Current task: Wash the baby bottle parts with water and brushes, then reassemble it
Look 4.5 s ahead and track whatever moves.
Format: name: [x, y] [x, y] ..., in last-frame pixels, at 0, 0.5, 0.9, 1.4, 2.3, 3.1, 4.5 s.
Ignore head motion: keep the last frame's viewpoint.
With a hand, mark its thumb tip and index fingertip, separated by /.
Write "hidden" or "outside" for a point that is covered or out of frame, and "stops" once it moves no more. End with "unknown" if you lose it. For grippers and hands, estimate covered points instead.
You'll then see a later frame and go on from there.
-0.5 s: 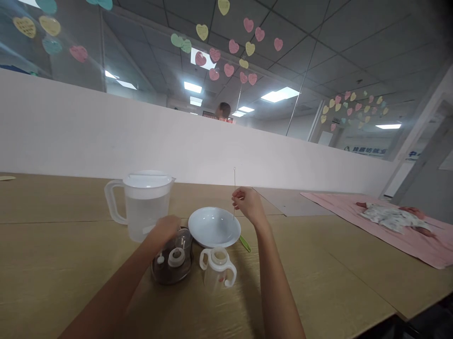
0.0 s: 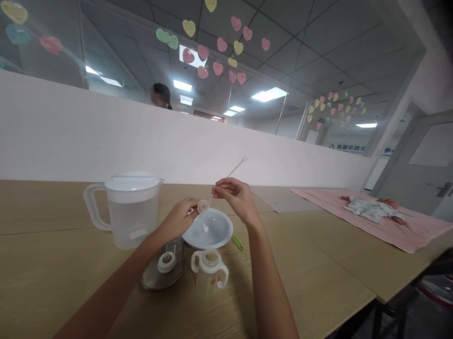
thin wire straw brush: [226, 178] [224, 177] [220, 179] [209, 188] hidden [235, 192] hidden
clear bottle nipple with straw: [203, 208] [206, 204] [207, 205] [204, 204] [202, 194] [209, 204] [216, 211]
left hand: [202, 207]/[203, 211] [208, 208]/[210, 211] [208, 209]/[210, 215] [208, 208]/[209, 216] [202, 197]/[205, 201] [206, 205]/[210, 205] [219, 216]/[222, 221]
right hand: [218, 187]/[219, 185] [219, 187]/[221, 184] [215, 189]/[216, 188] [210, 193]/[208, 192] [208, 183]/[198, 185] [301, 172]/[279, 184] [230, 191]/[227, 193]

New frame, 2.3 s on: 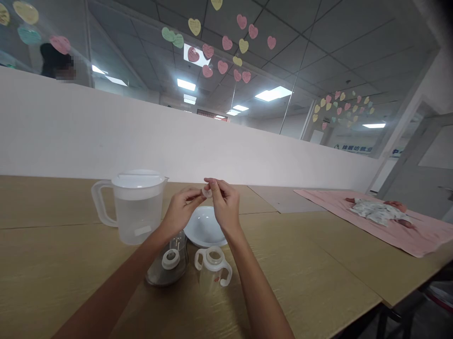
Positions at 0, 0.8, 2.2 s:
clear bottle nipple with straw: [207, 192] [214, 202] [221, 209]
left hand: [207, 195]/[210, 199] [210, 203]/[214, 203] [224, 215]/[226, 220]
right hand: [213, 181]/[203, 183] [308, 172]/[285, 183] [234, 190]/[231, 192]

